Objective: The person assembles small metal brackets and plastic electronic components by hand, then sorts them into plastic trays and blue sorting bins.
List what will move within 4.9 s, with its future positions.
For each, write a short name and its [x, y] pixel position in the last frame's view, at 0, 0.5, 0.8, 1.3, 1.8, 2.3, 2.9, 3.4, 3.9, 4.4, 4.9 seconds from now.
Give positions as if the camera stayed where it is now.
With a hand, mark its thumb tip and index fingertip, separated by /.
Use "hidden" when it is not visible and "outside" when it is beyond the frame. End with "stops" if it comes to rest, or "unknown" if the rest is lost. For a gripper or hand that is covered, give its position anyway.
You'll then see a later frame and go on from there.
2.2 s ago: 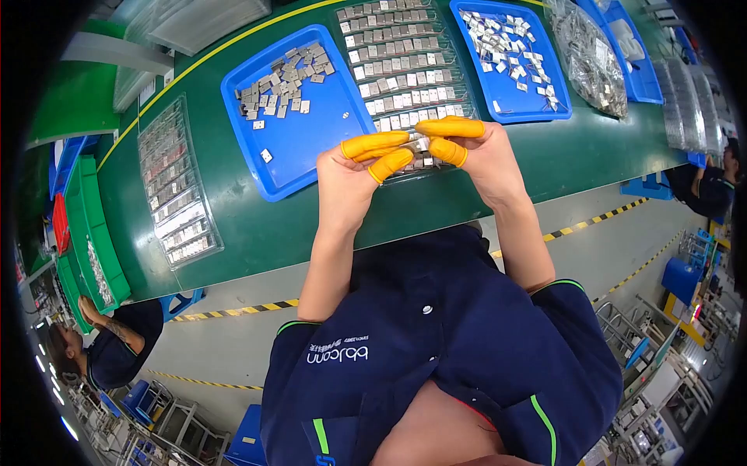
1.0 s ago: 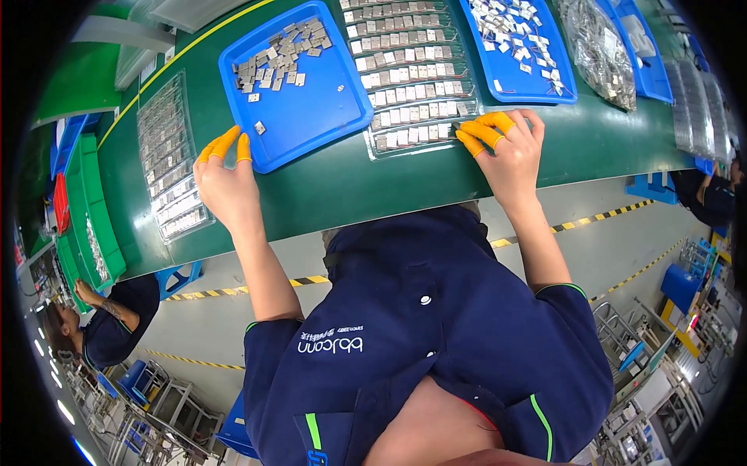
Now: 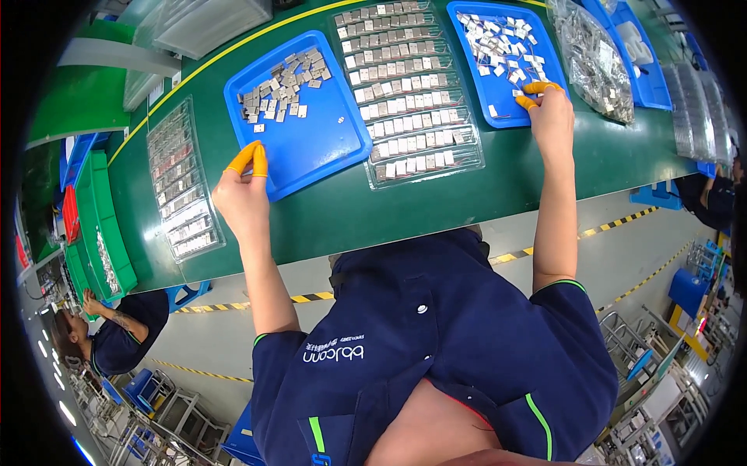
small metal bracket: [259, 142] [318, 141] [345, 144] [413, 140] [417, 144] [448, 209] [458, 152] [451, 154] stops
white plastic component with wires: [521, 93] [537, 92] [513, 89] [422, 140] [428, 144] [450, 210] [460, 153] hidden hidden hidden hidden
left hand: [263, 155]/[256, 151] [317, 151]/[307, 137] [342, 157]/[335, 137] [400, 150]/[401, 131] [403, 156]/[403, 136] [433, 210]/[438, 195] [368, 167]/[368, 150] [276, 161]/[268, 146] [264, 137]/[250, 122] [267, 130]/[255, 122] [257, 138]/[252, 131]
right hand: [522, 99]/[533, 92] [530, 92]/[536, 86] [525, 93]/[526, 87] [432, 159]/[427, 142] [444, 151]/[439, 134] [450, 215]/[445, 195] [476, 162]/[479, 151] [494, 141]/[494, 129] [508, 109]/[509, 95] [501, 93]/[504, 78] [504, 87]/[506, 76]

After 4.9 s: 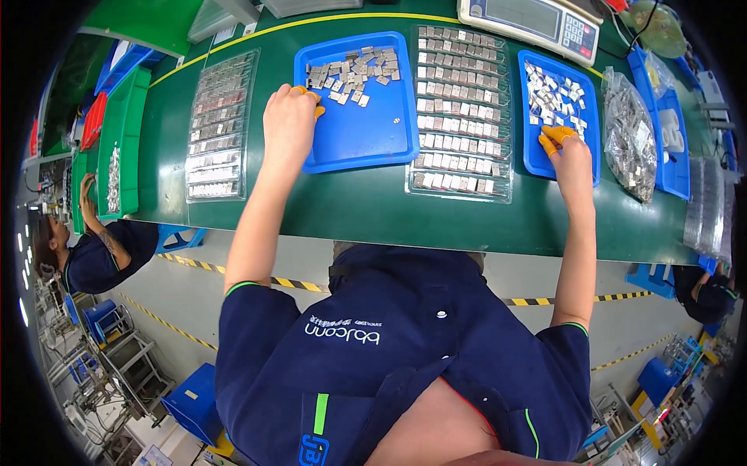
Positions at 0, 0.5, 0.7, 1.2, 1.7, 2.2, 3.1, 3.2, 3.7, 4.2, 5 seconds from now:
small metal bracket: [329, 99] [334, 98] [399, 120] [457, 164] [462, 167] [445, 198] [359, 136] [365, 137] [409, 153] [456, 173] [489, 176]
white plastic component with wires: hidden [558, 142] [499, 151] [470, 164] [473, 166] [449, 200] hidden hidden hidden hidden hidden
left hand: [313, 111]/[310, 102] [316, 111]/[321, 95] [387, 126]/[387, 106] [444, 169]/[445, 149] [453, 176]/[454, 154] [431, 195]/[437, 180] [342, 149]/[340, 129] [348, 151]/[347, 131] [400, 161]/[389, 122] [437, 170]/[439, 160] [479, 175]/[477, 164]
right hand: [546, 139]/[551, 130] [559, 152]/[566, 144] [509, 161]/[516, 150] [480, 175]/[484, 161] [482, 178]/[489, 165] [448, 204]/[449, 182] [420, 411]/[349, 409] [435, 412]/[360, 413] [444, 230]/[433, 201] [472, 190]/[479, 173] [501, 183]/[497, 173]

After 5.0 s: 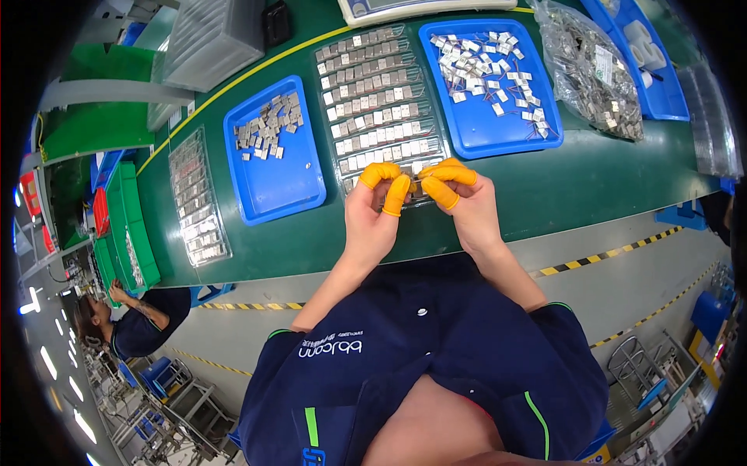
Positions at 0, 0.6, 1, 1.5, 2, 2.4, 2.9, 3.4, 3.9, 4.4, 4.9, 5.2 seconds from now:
blue bin of metal brackets: [273, 150] [273, 150] [273, 150] [273, 150] [273, 150] [273, 150] [273, 150] [273, 150] [273, 150] [273, 150] [259, 158] [255, 162]
small metal bracket: [413, 184] [425, 175] [437, 196] [437, 191] [436, 190] [436, 188] [435, 186] [435, 186] hidden hidden hidden hidden
left hand: [403, 187]/[401, 176] [425, 193]/[419, 186] [429, 208]/[433, 205] [434, 234]/[428, 195] [438, 239]/[434, 201] [438, 238]/[434, 202] [439, 237]/[432, 198] [377, 210]/[356, 180] [435, 216]/[417, 171] [439, 221]/[419, 175] [354, 191]/[323, 159] [341, 168]/[319, 143]
right hand: [430, 187]/[425, 176] [455, 204]/[464, 183] [453, 209]/[456, 197] [459, 203]/[458, 193] [461, 211]/[452, 193] [463, 211]/[454, 194] [465, 199]/[462, 178] [455, 193]/[447, 171] [443, 188]/[441, 170] [442, 180]/[443, 165] [426, 166]/[448, 127] [411, 141]/[447, 98]

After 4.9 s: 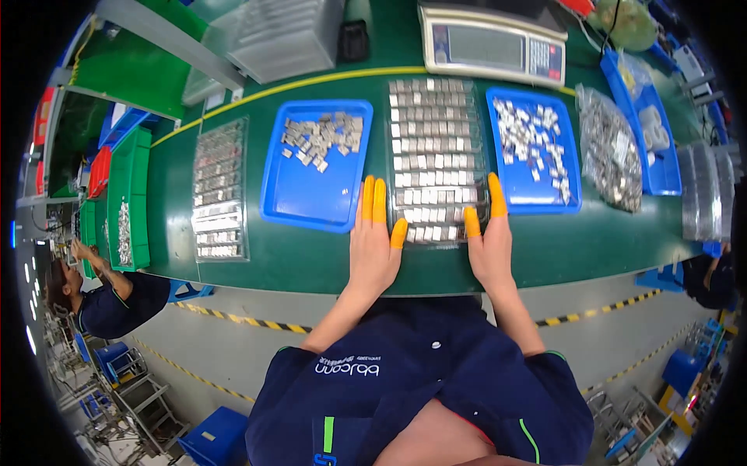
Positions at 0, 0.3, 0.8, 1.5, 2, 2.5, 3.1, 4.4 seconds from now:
empty clear plastic tray: hidden [292, 4] [292, 4] [292, 4] [290, 3] [291, 0] [288, 2] outside
blue bin of metal brackets: [317, 164] [314, 167] [291, 149] stops
left hand: [401, 220]/[379, 184] [394, 196]/[374, 167] [385, 240]/[377, 208] [340, 198]/[342, 178] [347, 196]/[336, 172] unknown
right hand: [472, 211]/[496, 181] [463, 187]/[499, 156] [434, 153]/[461, 111] [320, 24]/[320, 18] [317, 25]/[317, 21] [313, 28]/[316, 20] [311, 27]/[310, 23] outside

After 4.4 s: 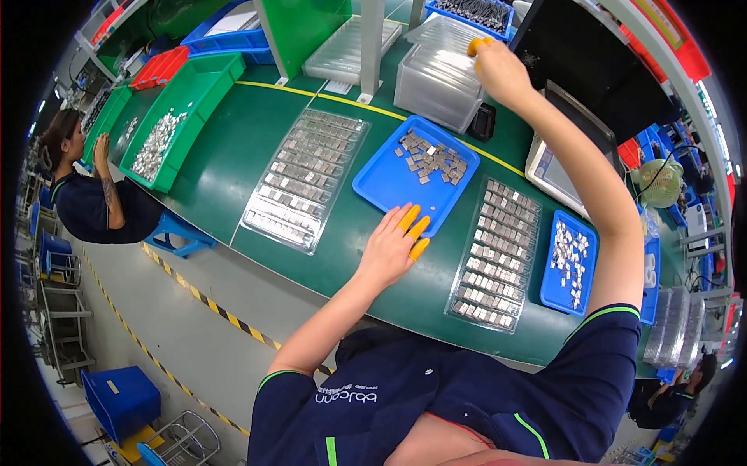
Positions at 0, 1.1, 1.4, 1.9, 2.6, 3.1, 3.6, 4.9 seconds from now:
empty clear plastic tray: [449, 42] [513, 188] [505, 195] [523, 186] [525, 197] [506, 205] [456, 253] [401, 250]
empty clear plastic tray: [449, 44] [498, 182] [488, 188] [501, 175] [506, 183] [493, 184] [449, 229] [530, 72]
left hand: [424, 242]/[426, 220] [396, 240]/[393, 216] [372, 253]/[362, 231] [365, 263]/[352, 244] [369, 268]/[362, 256] [357, 271]/[354, 263] [363, 293]/[361, 291] [311, 280]/[293, 255]
right hand: [483, 61]/[481, 54] [604, 159]/[590, 160] [600, 186]/[585, 177] [628, 165]/[612, 136] [640, 183]/[621, 140] [626, 180]/[612, 146] [564, 242]/[558, 230] [478, 60]/[478, 53]

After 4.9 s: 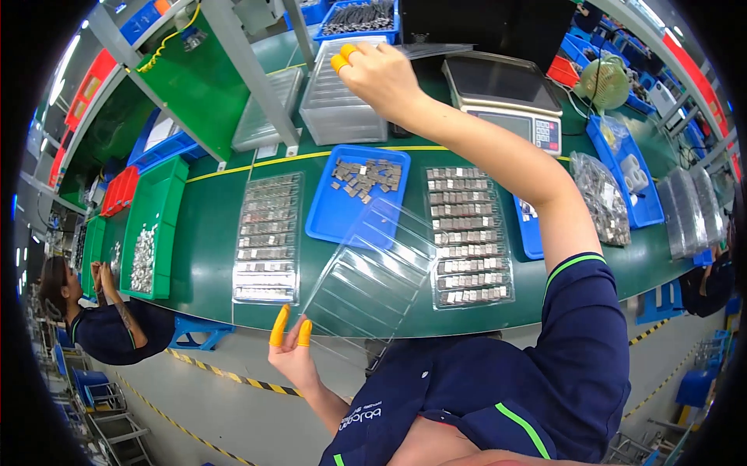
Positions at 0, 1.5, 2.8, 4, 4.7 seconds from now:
clear slotted tray filled with components: [467, 236] [467, 236] [450, 280] [445, 330] [277, 251]
empty clear plastic tray: [371, 270] [467, 234] [447, 278] [444, 328] [278, 249]
empty clear plastic tray: [411, 52] [350, 77] stops
left hand: [305, 327]/[282, 312] [444, 303]/[429, 285] [392, 341]/[385, 350] [383, 341]/[382, 346] [272, 324]/[275, 312]
right hand: [350, 73]/[346, 67] [460, 164]/[454, 157] [465, 233]/[469, 212] [517, 330]/[510, 333] [301, 177]/[306, 178]

